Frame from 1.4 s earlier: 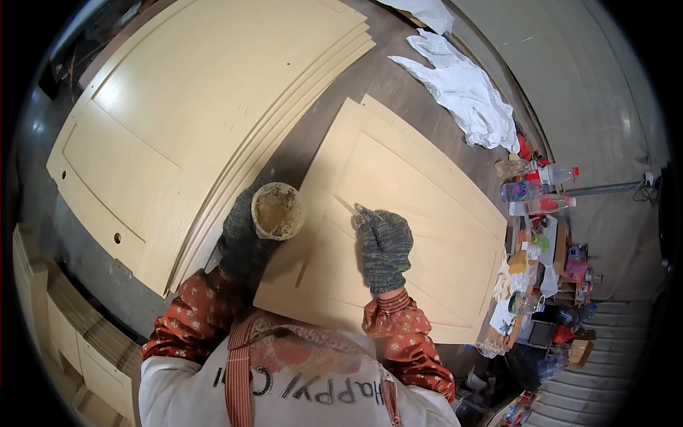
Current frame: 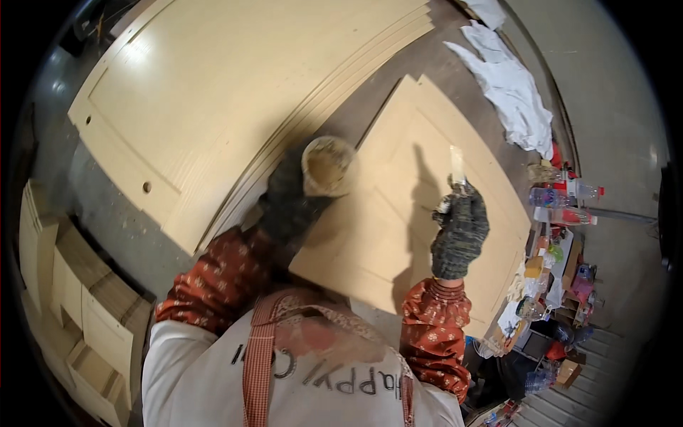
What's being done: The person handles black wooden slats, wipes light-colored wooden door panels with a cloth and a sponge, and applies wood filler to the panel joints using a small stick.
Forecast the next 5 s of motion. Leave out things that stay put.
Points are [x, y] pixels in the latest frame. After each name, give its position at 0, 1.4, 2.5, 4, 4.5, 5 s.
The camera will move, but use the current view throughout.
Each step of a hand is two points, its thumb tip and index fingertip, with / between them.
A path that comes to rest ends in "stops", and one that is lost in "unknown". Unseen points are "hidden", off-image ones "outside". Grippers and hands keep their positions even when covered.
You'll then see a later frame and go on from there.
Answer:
small cup of wood filler: [329, 167] [335, 354] [468, 370] [534, 290] stops
small flat applicator stick: [457, 167] [354, 370] [476, 379] [509, 331] [505, 327] [514, 333]
left hand: [341, 194]/[319, 147] [331, 363]/[344, 338] [459, 381]/[475, 362] [523, 295]/[548, 277] [519, 288]/[537, 270] [530, 284]/[539, 263]
right hand: [465, 192]/[457, 181] [369, 383]/[367, 375] [474, 392]/[476, 385] [503, 344]/[508, 338] [498, 343]/[501, 334] [510, 342]/[511, 337]

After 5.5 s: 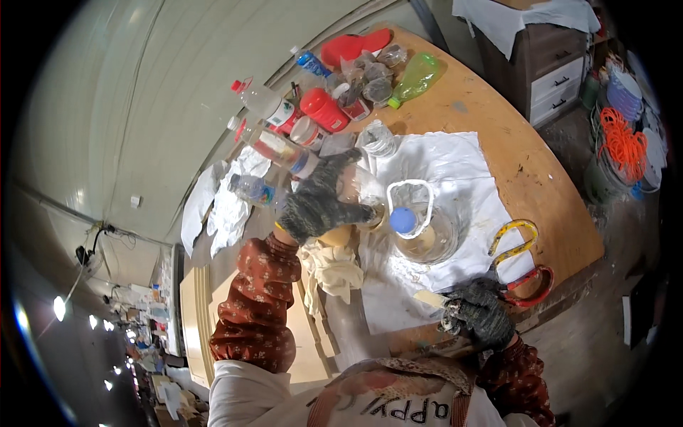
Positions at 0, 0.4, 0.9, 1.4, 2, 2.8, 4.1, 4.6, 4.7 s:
clear plastic cover: [363, 187] [363, 189] [376, 216] stops
cream wiping cloth: [334, 269] [334, 269] [334, 269] [332, 265] [267, 279] [248, 404] [322, 386] [304, 386] [290, 390]
yellow sponge block: [336, 235] [336, 235] [336, 235] [336, 235] [336, 235] [330, 226] [318, 345] [372, 317] [348, 316]
left hand: [367, 213]/[355, 153] [374, 220]/[356, 157] [355, 223]/[341, 175] [354, 282]/[349, 249] [262, 270]/[253, 263] [243, 411]/[232, 405] [335, 382]/[320, 369] [320, 380]/[299, 368] [305, 382]/[283, 373]
right hand: [454, 322]/[445, 305] [455, 319]/[451, 307] [451, 316]/[446, 305] [421, 184]/[411, 163] [323, 167]/[300, 148] [338, 215]/[310, 184] [309, 320]/[312, 322] [368, 303]/[365, 287] [354, 305]/[348, 293]

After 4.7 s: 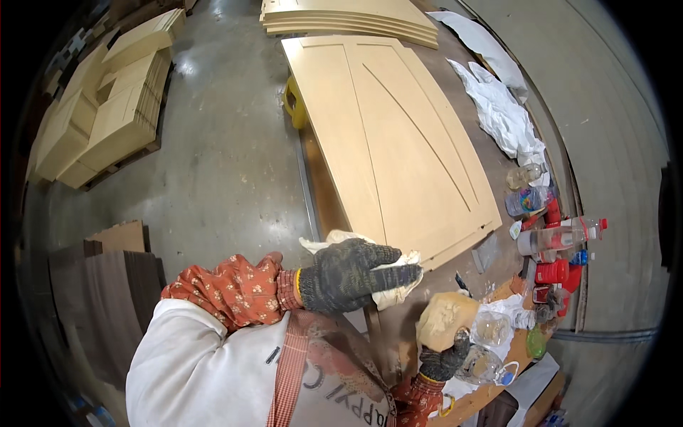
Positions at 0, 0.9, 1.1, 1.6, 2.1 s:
cream wiping cloth: [386, 280] [314, 170] [322, 172] [291, 65] [270, 32]
yellow sponge block: [446, 320] [413, 237] [406, 210] [405, 160] [413, 83]
left hand: [388, 288]/[413, 268] [345, 216]/[363, 199] [326, 208]/[351, 186] [286, 74]/[300, 60] [264, 38]/[272, 28]
right hand: [461, 334]/[455, 310] [427, 259]/[428, 237] [417, 231]/[422, 214] [424, 174]/[416, 167] [417, 96]/[428, 96]

